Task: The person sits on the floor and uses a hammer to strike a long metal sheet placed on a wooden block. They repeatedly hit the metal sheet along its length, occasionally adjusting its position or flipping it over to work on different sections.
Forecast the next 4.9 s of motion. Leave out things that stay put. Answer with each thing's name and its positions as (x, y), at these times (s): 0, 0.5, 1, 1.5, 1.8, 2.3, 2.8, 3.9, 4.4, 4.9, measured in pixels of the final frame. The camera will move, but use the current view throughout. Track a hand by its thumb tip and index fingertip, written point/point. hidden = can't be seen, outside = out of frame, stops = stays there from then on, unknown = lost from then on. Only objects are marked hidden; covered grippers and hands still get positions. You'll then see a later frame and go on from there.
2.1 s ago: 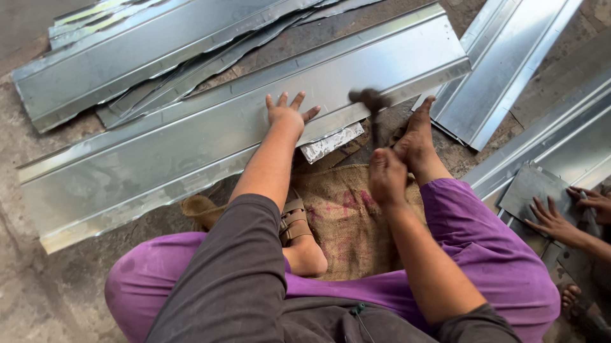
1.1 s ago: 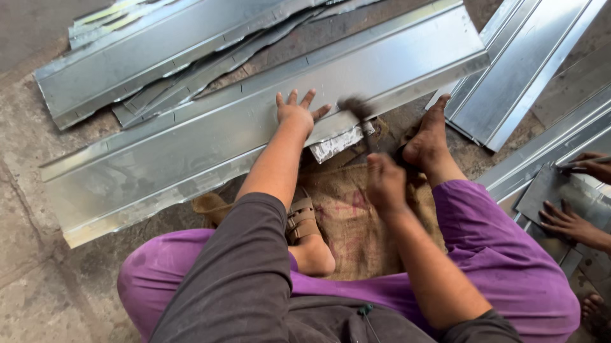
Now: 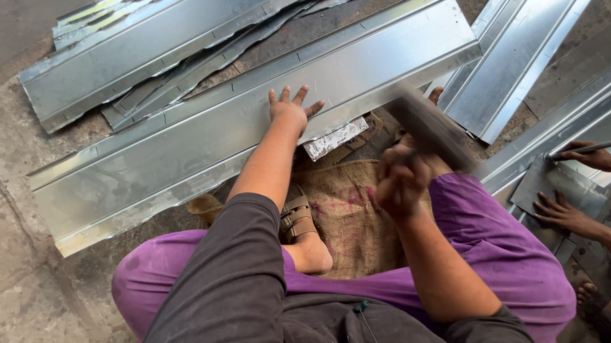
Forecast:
long galvanized metal sheet: (256, 125) (256, 124) (256, 125) (257, 126) (257, 128) (262, 124) (269, 109) (290, 73) (313, 64) (346, 62)
ball-peen hammer: (418, 148) hidden (393, 141) (395, 167) (396, 206) stops
left hand: (292, 147)/(323, 99) (288, 144)/(321, 99) (290, 143)/(322, 99) (324, 139)/(334, 97) (321, 143)/(331, 100) (321, 142)/(327, 101) (311, 152)/(318, 121) (277, 121)/(279, 79) (276, 85)/(241, 72) (298, 106)/(277, 95)
right hand: (396, 167)/(384, 164) (368, 159)/(370, 162) (361, 161)/(368, 171) (366, 180)/(371, 194) (369, 181)/(376, 178) (375, 108)/(393, 85) (391, 120)/(407, 92) (372, 172)/(384, 145) (340, 169)/(362, 147) (326, 132)/(348, 115)

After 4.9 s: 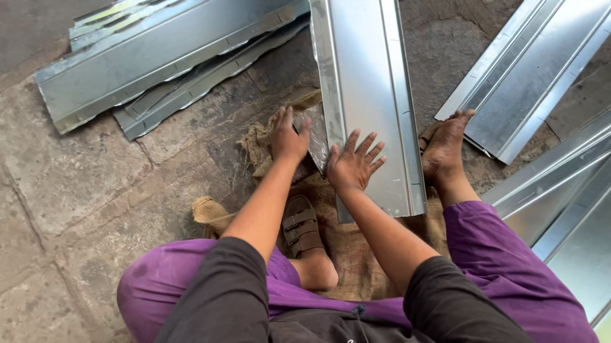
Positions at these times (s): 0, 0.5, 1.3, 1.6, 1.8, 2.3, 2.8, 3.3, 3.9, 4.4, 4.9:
long galvanized metal sheet: (361, 76) (362, 78) (355, 72) (354, 80) (351, 79) (352, 85) (351, 88) (355, 84) stops
ball-peen hammer: (409, 251) (409, 251) (409, 251) (409, 251) (409, 251) (375, 241) (397, 234) (427, 225) hidden hidden hidden
left hand: (308, 118)/(287, 104) (328, 187)/(324, 193) (331, 180)/(333, 191) (325, 182)/(324, 191) (327, 182)/(327, 192) (326, 182)/(329, 189) stops
right hand: (334, 146)/(359, 130) (334, 153)/(354, 134) (415, 169)/(408, 176) (408, 175)/(404, 182) (411, 171)/(408, 179) (370, 226)/(383, 220) (409, 213)/(416, 220) (456, 218)/(466, 216) (420, 191)/(421, 190) (373, 160)/(378, 157) (383, 159)/(384, 149)

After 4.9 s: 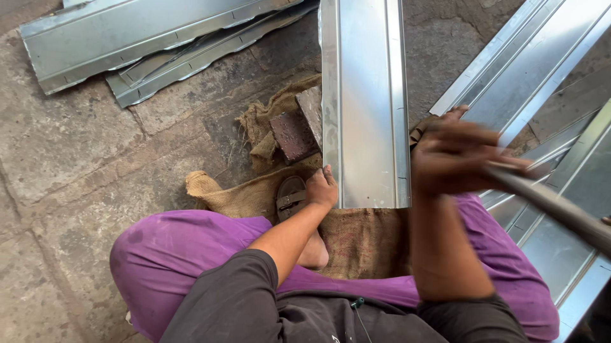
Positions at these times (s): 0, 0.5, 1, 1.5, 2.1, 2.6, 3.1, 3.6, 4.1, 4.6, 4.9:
long galvanized metal sheet: (363, 71) (366, 70) (362, 66) (363, 65) stops
ball-peen hammer: (549, 203) (606, 180) (446, 77) (380, 95) (382, 102) (354, 126) (346, 134) (360, 111) (385, 91) (358, 110) (426, 74)
right hand: (388, 138)/(390, 129) (447, 142)/(448, 137) (395, 131)/(395, 126) (375, 144)/(377, 137) (378, 147)/(380, 138) (364, 160)/(361, 165) (367, 152)/(367, 151) (366, 141)/(370, 143) (370, 129)/(373, 129) (358, 136)/(364, 138) (390, 117)/(386, 125)

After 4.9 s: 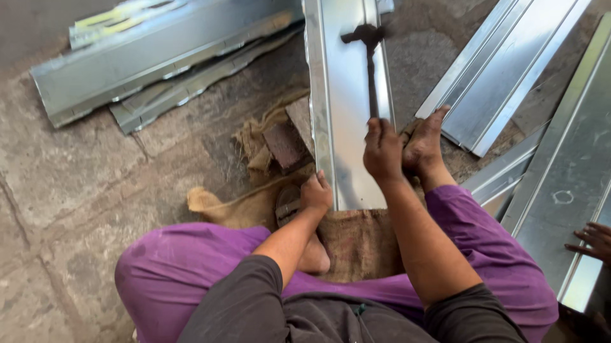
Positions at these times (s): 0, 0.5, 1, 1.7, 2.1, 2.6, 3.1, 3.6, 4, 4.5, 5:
long galvanized metal sheet: (347, 76) (348, 74) (348, 79) (344, 83) (344, 85) (341, 75) (313, 68) (293, 57) (293, 56) (291, 63) (294, 51)
ball-peen hammer: (371, 73) (352, 105) (336, 116) (419, 160) (406, 166) (384, 175) (384, 175) (384, 175) (368, 154) (475, 63) (381, 17)
left hand: (322, 172)/(322, 181) (322, 172)/(322, 180) (321, 171)/(322, 180) (318, 169)/(320, 178) (316, 174)/(317, 184) (314, 173)/(315, 184) (298, 146)/(288, 152) (263, 120)/(258, 124) (323, 122)/(315, 101) (327, 125)/(318, 103) (328, 125)/(317, 103)
right hand: (373, 124)/(371, 131) (355, 135)/(360, 139) (348, 148)/(355, 147) (415, 178)/(409, 190) (408, 164)/(401, 174) (382, 155)/(387, 158) (367, 123)/(392, 106) (371, 193)/(380, 187) (358, 199)/(367, 192) (478, 122)/(468, 117) (374, 128)/(381, 130)

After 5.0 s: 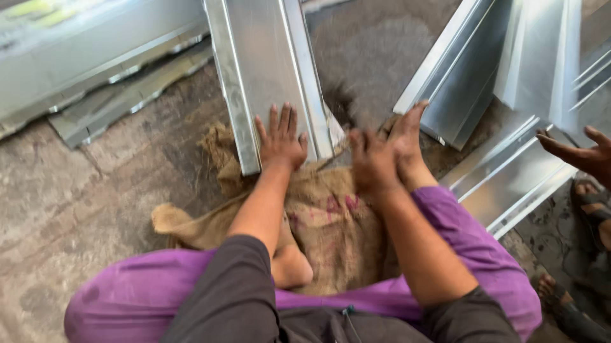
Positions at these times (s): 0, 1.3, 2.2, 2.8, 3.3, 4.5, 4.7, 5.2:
long galvanized metal sheet: (263, 52) (260, 61) (261, 56) (258, 52) (265, 55) (265, 46) (275, 54) (278, 59)
ball-peen hammer: (351, 119) (522, 147) (423, 111) (413, 121) (398, 176) (347, 199) (349, 188) (337, 192)
left hand: (305, 133)/(292, 108) (301, 137)/(290, 113) (301, 135)/(291, 111) (302, 138)/(293, 114) (304, 139)/(295, 114) (299, 142)/(291, 116) (250, 144)/(226, 140) (260, 154)/(263, 159)
right hand: (355, 138)/(363, 138) (455, 175)/(429, 166) (359, 137)/(360, 143) (376, 140)/(363, 140) (369, 152)/(363, 161) (354, 161)/(355, 169) (370, 153)/(365, 169) (370, 155)/(368, 174)

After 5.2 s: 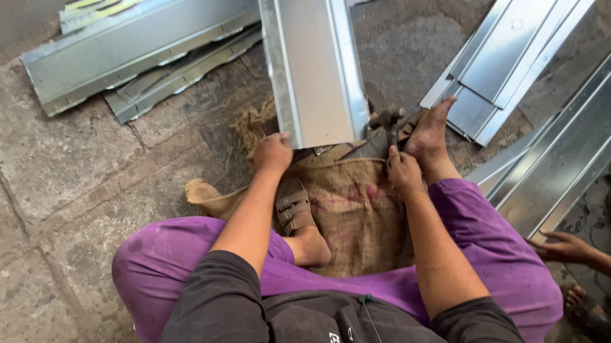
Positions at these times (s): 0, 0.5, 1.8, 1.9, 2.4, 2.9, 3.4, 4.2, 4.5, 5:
long galvanized metal sheet: (310, 48) (339, 53) (334, 63) (334, 63) (334, 65) (333, 61) (337, 59) (333, 58) (332, 58) (328, 59)
ball-peen hammer: (392, 139) (415, 130) (472, 146) (480, 180) (483, 178) (442, 148) (449, 122) (439, 214) (375, 143) (356, 167)
left hand: (285, 139)/(288, 145) (313, 133)/(298, 147) (313, 93)/(297, 90) (312, 94)/(298, 93) (312, 95)/(298, 94) (313, 96)/(298, 93) (315, 93)/(299, 91) (307, 84)/(295, 82) (305, 81)/(293, 81) (299, 79)/(285, 75)
right hand: (393, 147)/(389, 166) (410, 137)/(404, 151) (474, 158)/(453, 145) (466, 193)/(443, 167) (392, 176)/(384, 165) (404, 176)/(392, 161) (423, 160)/(414, 150) (362, 178)/(358, 168) (367, 178)/(361, 181) (352, 184)/(353, 185)

